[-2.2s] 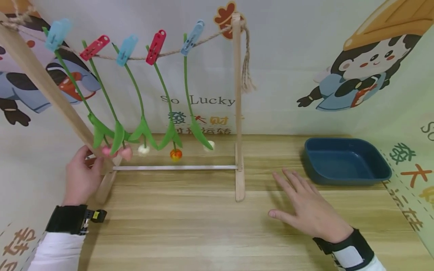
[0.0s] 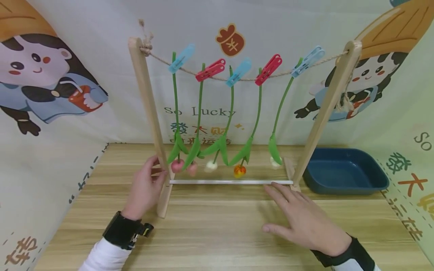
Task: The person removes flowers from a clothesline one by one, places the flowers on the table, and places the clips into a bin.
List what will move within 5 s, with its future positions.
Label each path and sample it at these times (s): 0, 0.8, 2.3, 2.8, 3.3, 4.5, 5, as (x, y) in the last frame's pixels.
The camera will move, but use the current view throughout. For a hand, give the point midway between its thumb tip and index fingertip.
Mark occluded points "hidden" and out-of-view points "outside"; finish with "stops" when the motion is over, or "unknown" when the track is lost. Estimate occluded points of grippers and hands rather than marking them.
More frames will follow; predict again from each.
bright pink tulip: (178, 126) (177, 128) (168, 144) (208, 187) (193, 212) (195, 214) (194, 218)
light blue clothespin: (182, 59) (180, 58) (220, 69) (293, 138) (332, 150) (326, 178) (326, 178)
left hand: (163, 161) (170, 129) (168, 149) (194, 189) (207, 204) (209, 203) (202, 181)
right hand: (255, 200) (206, 84) (224, 74) (292, 139) (324, 151) (322, 161) (340, 121)

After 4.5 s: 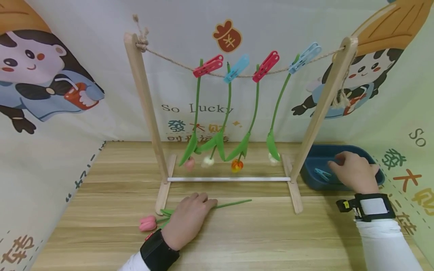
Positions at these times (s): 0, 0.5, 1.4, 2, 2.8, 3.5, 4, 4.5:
pale pink tulip: (195, 126) (195, 126) (195, 126) (196, 125) (193, 126) (193, 127) (193, 128) (188, 133)
red clothespin: (208, 66) (208, 66) (208, 66) (206, 69) (208, 69) (209, 68) (215, 64) (234, 68)
left hand: (207, 200) (200, 178) (192, 123) (193, 123) (190, 125) (189, 125) (190, 127) (187, 133)
right hand: (319, 158) (337, 118) (224, 67) (212, 70) (213, 68) (216, 70) (222, 64) (237, 74)

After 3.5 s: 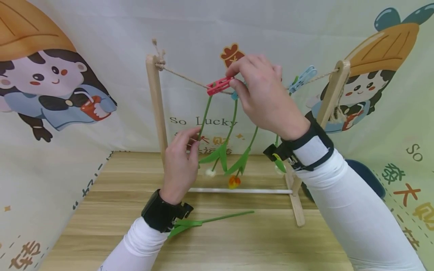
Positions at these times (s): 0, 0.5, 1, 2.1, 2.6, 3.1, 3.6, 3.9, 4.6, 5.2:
pale pink tulip: (200, 136) (200, 137) (197, 142) (198, 213) (201, 228) stops
red clothespin: (220, 85) (224, 81) (239, 85) (333, 165) (345, 181) (336, 188) stops
light blue clothespin: (235, 96) (235, 96) (235, 96) (235, 96) (235, 96) (235, 96) (235, 96) (235, 96) (235, 96) (246, 89)
left hand: (196, 135) (196, 137) (194, 143) (200, 209) (209, 222) (209, 219) (210, 208) (208, 184) (222, 138) (222, 137)
right hand: (223, 86) (229, 81) (242, 89) (328, 167) (330, 181) (328, 184) (338, 154) (334, 121) (248, 82) (241, 88)

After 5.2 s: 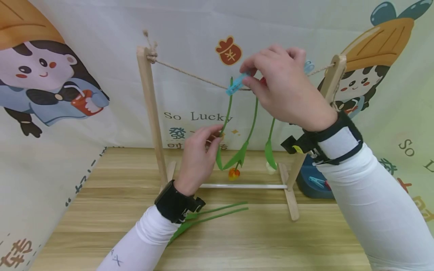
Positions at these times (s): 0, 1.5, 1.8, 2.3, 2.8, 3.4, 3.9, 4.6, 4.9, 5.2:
white tulip: (222, 133) (197, 160) (188, 179) (192, 205) (196, 221) (195, 223) (199, 229) (202, 231) stops
light blue clothespin: (238, 83) (271, 120) (288, 145) (321, 162) (317, 179) stops
left hand: (217, 133) (194, 161) (191, 174) (197, 198) (207, 215) (205, 217) (207, 215) (217, 170) (228, 145) (237, 140)
right hand: (235, 83) (272, 124) (289, 146) (315, 164) (308, 175) (307, 178) (316, 158) (309, 93) (275, 74) (263, 76)

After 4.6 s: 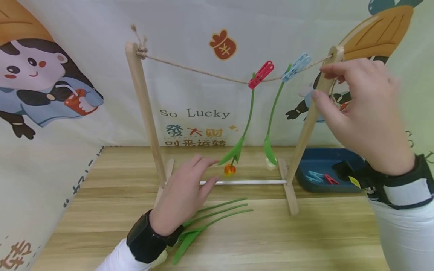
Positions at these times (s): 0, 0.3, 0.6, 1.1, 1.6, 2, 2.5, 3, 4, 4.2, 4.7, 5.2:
orange-yellow tulip: (243, 135) (243, 135) (243, 135) (243, 136) (242, 137) (230, 149) (215, 175) (209, 197) (196, 221) (197, 220) (205, 219) (205, 219)
red clothespin: (261, 75) (261, 75) (260, 75) (262, 80) (268, 70) (284, 72) (311, 117) (335, 141) (331, 177) (330, 177) stops
left hand: (214, 167) (225, 142) (234, 137) (237, 140) (236, 141) (226, 148) (218, 170) (212, 194) (202, 212) (201, 212) (211, 194) (233, 143)
right hand: (305, 87) (270, 68) (259, 70) (262, 77) (268, 66) (288, 73) (308, 120) (328, 142) (320, 173) (320, 174) (326, 154) (345, 95)

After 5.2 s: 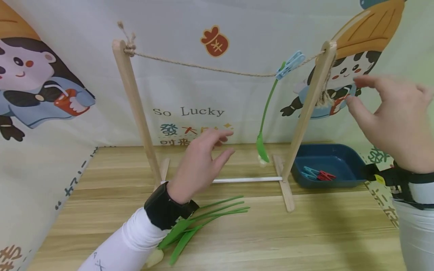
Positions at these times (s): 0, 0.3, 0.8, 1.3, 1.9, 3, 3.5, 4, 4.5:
white tulip: (260, 131) (260, 131) (260, 131) (262, 137) (250, 140) (197, 184) (186, 202) (187, 209) (187, 210)
pale blue clothespin: (290, 66) (290, 66) (290, 66) (289, 69) (302, 61) (332, 130) (325, 156) (321, 167) (317, 170)
left hand: (227, 142) (241, 116) (255, 103) (262, 105) (254, 112) (215, 173) (207, 193) (210, 200) (209, 203)
right hand: (338, 91) (316, 59) (286, 64) (287, 68) (301, 58) (325, 131) (314, 154) (310, 165) (306, 168)

